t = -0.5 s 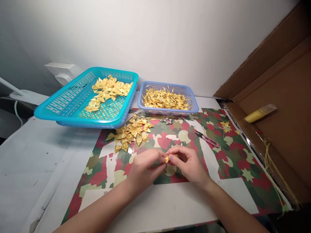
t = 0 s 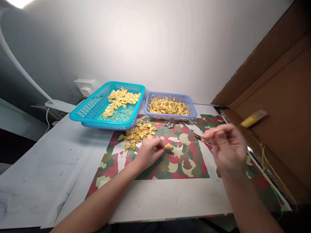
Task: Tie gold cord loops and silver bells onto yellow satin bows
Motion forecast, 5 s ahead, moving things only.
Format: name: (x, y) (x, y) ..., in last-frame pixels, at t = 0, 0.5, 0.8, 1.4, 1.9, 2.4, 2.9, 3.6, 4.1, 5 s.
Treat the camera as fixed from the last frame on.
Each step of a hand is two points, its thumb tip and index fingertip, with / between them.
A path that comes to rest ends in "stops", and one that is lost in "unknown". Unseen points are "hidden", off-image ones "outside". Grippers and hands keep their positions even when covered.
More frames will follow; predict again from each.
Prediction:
yellow satin bow with silver bell: (168, 147) (170, 155) (165, 148) (165, 148) (169, 160) (176, 167) (178, 169) (174, 169) stops
sewing needle with thread: (207, 135) (216, 108) (195, 112) (192, 109) (191, 110) (179, 119) (171, 123) hidden hidden hidden
left hand: (163, 148)/(164, 151) (169, 155)/(168, 155) (164, 145)/(163, 146) (168, 146)/(167, 148) (167, 161)/(171, 164) (176, 180)/(174, 169) (177, 175)/(179, 169) (174, 168)/(175, 168) (164, 149)/(166, 148) (156, 139)/(154, 145)
right hand: (218, 130)/(215, 132) (216, 103)/(217, 109) (193, 106)/(197, 111) (190, 106)/(193, 110) (190, 107)/(193, 111) (178, 117)/(178, 119) (172, 124)/(170, 124) (155, 118)/(153, 118) (152, 118)/(152, 119) (169, 134)/(168, 137)

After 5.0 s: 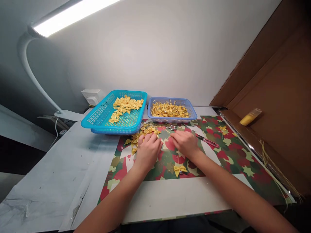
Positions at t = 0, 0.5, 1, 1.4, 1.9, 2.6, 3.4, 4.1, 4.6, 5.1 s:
gold cord loop: (165, 132) (169, 136) (169, 144) (171, 151) (170, 151) (173, 153) (174, 155) (176, 156) (176, 157) (174, 157)
left hand: (161, 141)/(160, 146) (161, 142)/(162, 145) (171, 146)/(169, 147) (169, 144)/(166, 146) (168, 144)/(167, 149) (171, 146)/(168, 149) (173, 148)/(171, 147) (173, 152)/(174, 153) stops
right hand: (173, 136)/(172, 139) (179, 137)/(176, 138) (171, 144)/(173, 146) (172, 147)/(176, 150) (174, 147)/(178, 150) (174, 147)/(178, 151) (174, 150)/(172, 156) (176, 150)/(176, 158) (177, 151)/(175, 158) (176, 152)/(173, 152)

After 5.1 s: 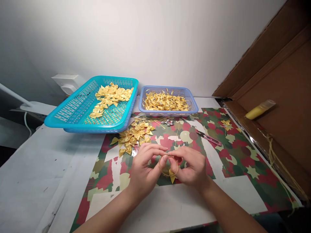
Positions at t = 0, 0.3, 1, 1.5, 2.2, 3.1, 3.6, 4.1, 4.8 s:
yellow satin bow with silver bell: (173, 175) (173, 175) (173, 175) (173, 175) (177, 175) (167, 157) (169, 157) (169, 159) (167, 155)
gold cord loop: (169, 164) (170, 164) (172, 165) (173, 163) (184, 168) (175, 160) (177, 164) (175, 166) (167, 159)
left hand: (167, 157)/(168, 159) (166, 156)/(168, 159) (168, 158)/(170, 161) (171, 161)/(171, 160) (171, 178)/(171, 172) (167, 157)/(163, 167) (169, 158)/(163, 168) (170, 160)/(162, 169) (166, 157)/(158, 167)
right hand: (172, 157)/(168, 158) (173, 157)/(170, 159) (173, 158)/(170, 161) (174, 156)/(177, 165) (184, 164)/(190, 172) (173, 153)/(178, 163) (175, 158)/(177, 166) (174, 159)/(176, 167) (175, 160)/(170, 163)

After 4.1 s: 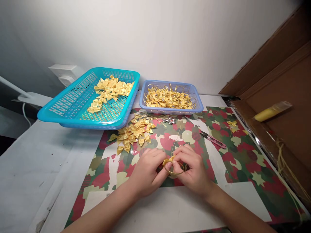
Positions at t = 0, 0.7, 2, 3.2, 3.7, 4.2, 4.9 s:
yellow satin bow with silver bell: (169, 161) (166, 157) (166, 160) (165, 154) (154, 147) (152, 155) (181, 195)
gold cord loop: (175, 169) (166, 160) (165, 160) (165, 157) (146, 147) (144, 164) (172, 206)
sewing needle with thread: hidden (173, 156) (208, 163) (224, 158) (183, 158) (195, 144) (186, 136)
left hand: (170, 162)/(161, 171) (165, 158)/(156, 168) (165, 157)/(156, 167) (166, 152)/(160, 164) (155, 145)/(157, 149) (153, 153)/(157, 163) (185, 200)/(165, 202)
right hand: (174, 161)/(176, 170) (176, 163)/(170, 165) (219, 162)/(214, 171) (243, 174)/(242, 188) (184, 163)/(185, 170) (196, 146)/(197, 150) (186, 136)/(188, 141)

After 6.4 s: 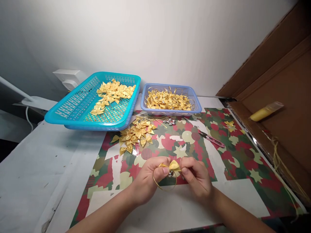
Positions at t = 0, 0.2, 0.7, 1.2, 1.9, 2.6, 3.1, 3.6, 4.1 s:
yellow satin bow with silver bell: (172, 168) (172, 169) (172, 168) (172, 168) (172, 169) (170, 174) (169, 171) (171, 168) (171, 169)
gold cord loop: (165, 179) (165, 180) (166, 179) (166, 178) (164, 176) (161, 169) (160, 166) (161, 172) (160, 173)
right hand: (183, 168)/(183, 177) (183, 168)/(183, 176) (183, 169)/(181, 176) (180, 169)/(178, 175) (178, 169)/(176, 176) (184, 169)/(174, 175) (183, 169)/(174, 173) (181, 169)/(176, 176) (182, 171)/(176, 177)

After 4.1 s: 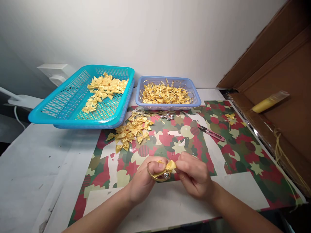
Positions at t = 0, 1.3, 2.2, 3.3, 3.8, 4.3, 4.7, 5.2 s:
gold cord loop: (156, 172) (156, 168) (155, 162) (155, 167) (160, 165) (163, 172) (160, 169) (162, 164)
left hand: (165, 165)/(157, 175) (166, 165)/(157, 175) (165, 163)/(157, 172) (166, 166)/(158, 175) (168, 167)/(156, 173) (168, 162)/(159, 174) (168, 163)/(162, 175) (168, 168)/(164, 172)
right hand: (180, 168)/(173, 175) (180, 169)/(171, 174) (178, 168)/(173, 176) (179, 169)/(172, 177) (177, 167)/(170, 174) (172, 164)/(170, 169) (172, 164)/(171, 170) (173, 163)/(172, 169)

